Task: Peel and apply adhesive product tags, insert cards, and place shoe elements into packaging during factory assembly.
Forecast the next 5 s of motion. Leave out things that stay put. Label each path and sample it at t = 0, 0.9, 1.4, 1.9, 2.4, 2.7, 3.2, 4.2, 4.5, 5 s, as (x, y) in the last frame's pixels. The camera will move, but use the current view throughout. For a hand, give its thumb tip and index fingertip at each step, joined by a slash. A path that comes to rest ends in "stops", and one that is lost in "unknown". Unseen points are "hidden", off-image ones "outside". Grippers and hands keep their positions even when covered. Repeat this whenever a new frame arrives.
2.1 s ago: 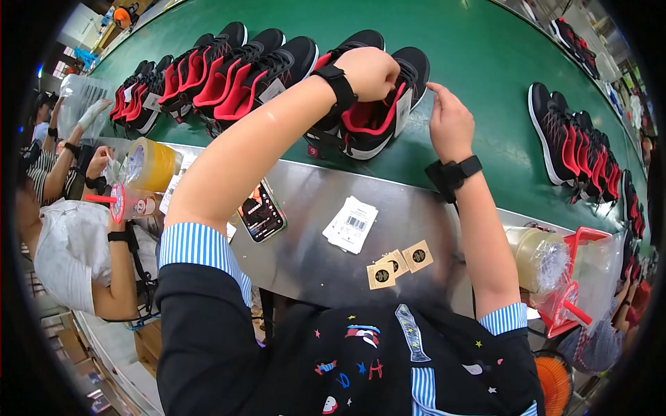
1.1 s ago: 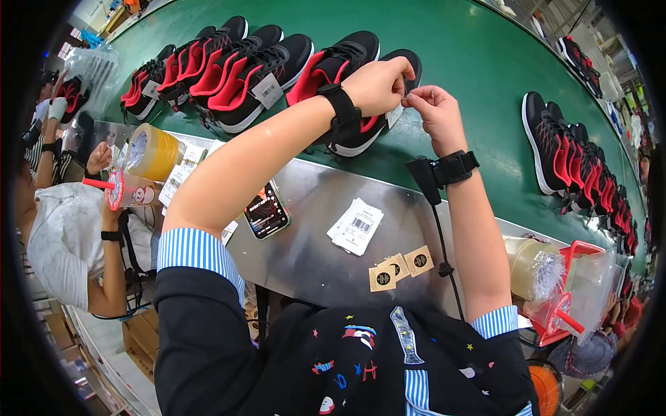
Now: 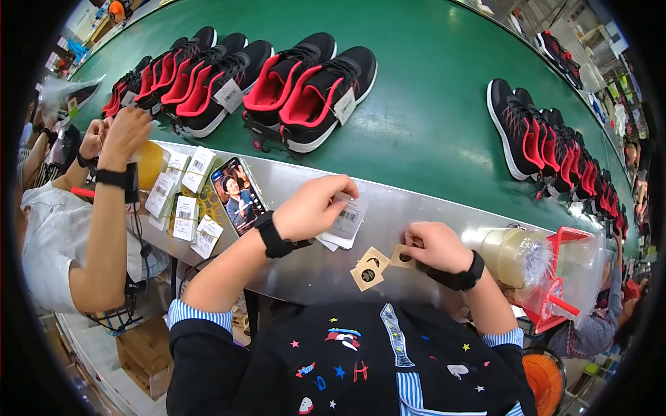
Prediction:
white and green barcode tag: (348, 215) (389, 218) (416, 220) (438, 213) (438, 240) (458, 260) (478, 260) (488, 249) (473, 231) hidden
brown card with black circle: (402, 256) (404, 228) (406, 205) (420, 222) (435, 239) (447, 250) (464, 265) (483, 237) (466, 223) hidden
pair of black and red sneakers: (552, 144) (552, 144) (552, 144) (552, 144) (552, 144) (552, 144) (552, 144) (552, 144) (552, 144) (537, 137)
left hand: (343, 210)/(350, 196) (402, 243)/(414, 240) (403, 214)/(401, 199) (432, 222)/(434, 206) (437, 222)/(437, 220) (424, 203)/(440, 185) (462, 239)/(468, 225) (514, 220)/(521, 205) (557, 188)/(565, 168) (554, 189)/(548, 156)
right hand: (407, 249)/(411, 238) (424, 231)/(427, 236) (440, 217)/(435, 196) (442, 212)/(441, 191) (450, 222)/(447, 220) (456, 242)/(455, 241) (475, 251)/(477, 250) (486, 220)/(482, 223) (469, 208)/(466, 211) (459, 225)/(452, 205)

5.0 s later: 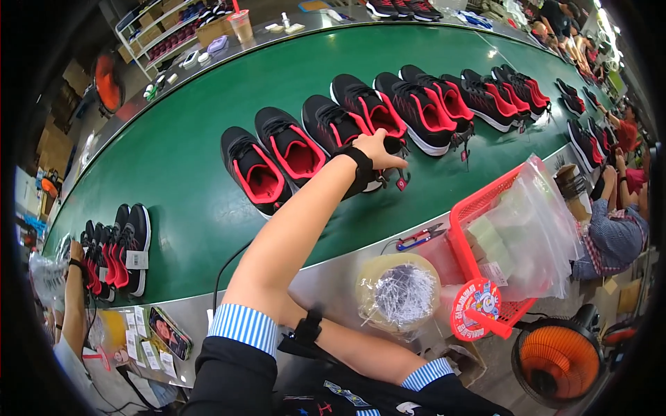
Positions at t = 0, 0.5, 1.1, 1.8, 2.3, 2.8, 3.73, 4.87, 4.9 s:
white and green barcode tag: hidden hidden (279, 293) (292, 259) (305, 181) (291, 187) (267, 198) (230, 208) (229, 208)
pair of black and red sneakers: (273, 161) (257, 162) (179, 193) (142, 234) stops
pair of black and red sneakers: (352, 123) (340, 135) (182, 228) stops
left hand: (402, 166)/(378, 130) (370, 175)/(356, 151) (208, 221)/(192, 195) (239, 240)/(228, 204) (249, 234)/(247, 219) (241, 198)/(240, 189) (236, 195)/(238, 191) (217, 222)/(211, 207) (217, 222)/(211, 207)
right hand: (243, 307)/(237, 290) (247, 294)/(246, 293) (273, 277)/(273, 278) (280, 246)/(281, 248) (282, 193)/(283, 193) (264, 191)/(265, 193) (248, 197)/(248, 193) (225, 218)/(227, 216) (223, 219)/(226, 218)

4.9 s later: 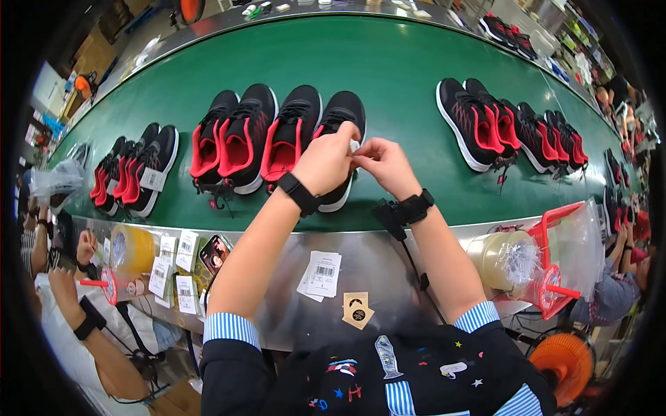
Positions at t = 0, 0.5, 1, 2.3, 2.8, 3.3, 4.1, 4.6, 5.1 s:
white and green barcode tag: (355, 149) (342, 157) (330, 156) (307, 158) (292, 151) stops
white and green barcode tag: (324, 272) (324, 272) (324, 272) (324, 272) (324, 272) (364, 268) (395, 276) (399, 258) (416, 266)
brown card with black circle: (358, 315) (358, 315) (358, 315) (358, 315) (358, 315) (385, 304) (417, 264) (394, 239) (416, 250)
left hand: (351, 157)/(353, 139) (328, 137)/(321, 134) (313, 128)/(309, 133) (295, 123)/(287, 124) (341, 238)/(348, 213) (361, 266)/(356, 247) (388, 261)/(393, 251) (396, 246)/(391, 237) (411, 246)/(407, 242)
right hand: (354, 157)/(356, 157) (425, 154)/(412, 154) (570, 321)/(560, 332) (565, 295)/(558, 302) (517, 204)/(520, 185) (396, 312)/(388, 292) (417, 265)/(409, 247) (433, 231)/(424, 231) (423, 239)/(414, 219)

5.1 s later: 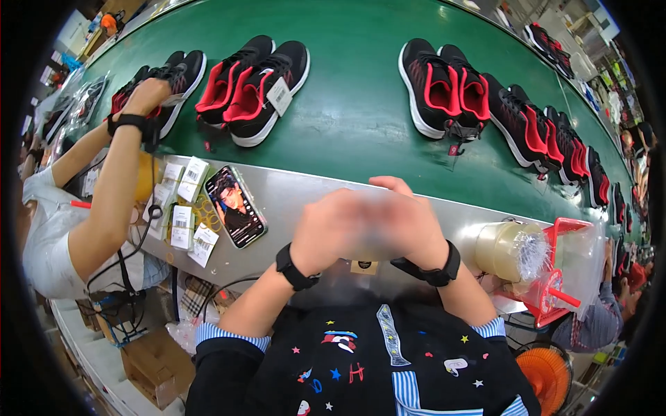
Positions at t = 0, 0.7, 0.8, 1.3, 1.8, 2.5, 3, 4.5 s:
white and green barcode tag: (366, 238) (389, 259) (405, 252) (414, 235) (413, 235) (412, 234) (446, 198) hidden
brown card with black circle: (373, 219) (408, 249) (423, 237) hidden hidden (435, 223) hidden hidden
pair of black and red sneakers: (443, 88) (443, 88) (443, 88) (443, 88) (443, 88) (391, 70) (303, 79) (303, 79)
pair of black and red sneakers: (520, 125) (520, 125) (520, 125) (520, 125) (511, 123) (469, 95) (405, 116) (374, 108)
left hand: (365, 213)/(362, 206) (390, 204)/(391, 200) (409, 192)/(410, 179) (531, 167)/(535, 141) (540, 176)/(533, 146) (488, 140)/(484, 117) (409, 169)/(414, 138) (434, 111)/(426, 105)
right hand: (383, 208)/(375, 182) (409, 219)/(404, 220) (421, 213)/(419, 216) (419, 206)/(416, 206) (406, 205)/(396, 198) (428, 207)/(427, 210) (459, 178)/(455, 179) (445, 117)/(443, 116)

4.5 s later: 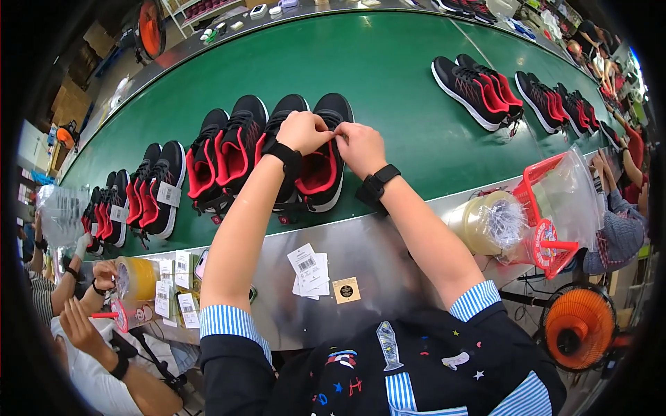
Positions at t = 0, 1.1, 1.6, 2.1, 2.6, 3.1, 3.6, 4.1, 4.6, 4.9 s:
white and green barcode tag: hidden (333, 152) (326, 139) (313, 150) (299, 162) (289, 165) stops
white and green barcode tag: (305, 262) (305, 262) (305, 262) (305, 262) (305, 262) (305, 262) (329, 251) (367, 258) (365, 238) (372, 236)
brown card with black circle: (347, 290) (347, 290) (347, 290) (347, 290) (347, 290) (347, 290) (359, 285) (384, 224) (356, 216) (365, 218)
left hand: (328, 134)/(320, 133) (323, 139)/(331, 127) (316, 143)/(321, 131) (307, 144)/(304, 138) (298, 173)/(297, 154) (313, 264)/(317, 230) (321, 250)/(324, 230) (367, 248)/(364, 235) (361, 230)/(353, 220) (367, 230)/(360, 221)
right hand: (339, 135)/(338, 134) (339, 138)/(339, 135) (328, 137)/(331, 138) (317, 147)/(317, 145) (324, 161)/(314, 161) (375, 260)/(369, 257) (371, 290)/(368, 275) (390, 230)/(383, 219) (421, 207)/(409, 210) (420, 212)/(406, 222)

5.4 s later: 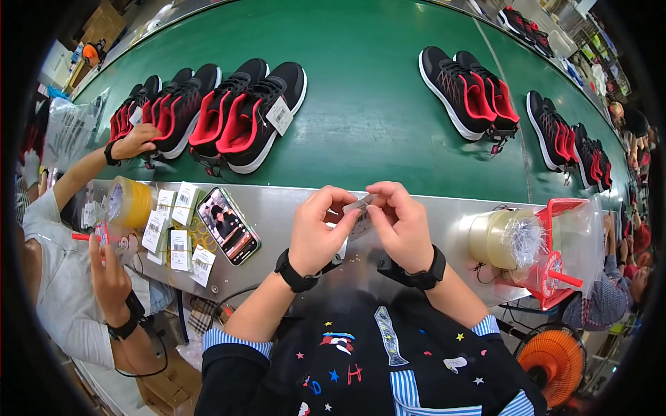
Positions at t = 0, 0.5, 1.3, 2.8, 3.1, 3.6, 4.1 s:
white and green barcode tag: (359, 213) (390, 205) (403, 244) hidden (394, 239) (462, 176) hidden
brown card with black circle: (361, 202) hidden hidden hidden hidden (474, 156) hidden
pair of black and red sneakers: (468, 94) (468, 94) (468, 94) (344, 89) (313, 86) stops
pair of black and red sneakers: (551, 130) (551, 130) (551, 130) (487, 91) (473, 117) (469, 125) (467, 134)
left hand: (355, 212)/(351, 201) (376, 216)/(381, 207) (463, 163)/(452, 164) (467, 109)/(456, 81) (426, 157)/(430, 131) (432, 161)/(426, 138) (442, 128)/(440, 115)
right hand: (373, 208)/(373, 191) (391, 213)/(391, 192) (399, 216)/(394, 218) (377, 214)/(372, 210) (396, 213)/(392, 216) (482, 151)/(479, 153) (457, 129)/(457, 131)

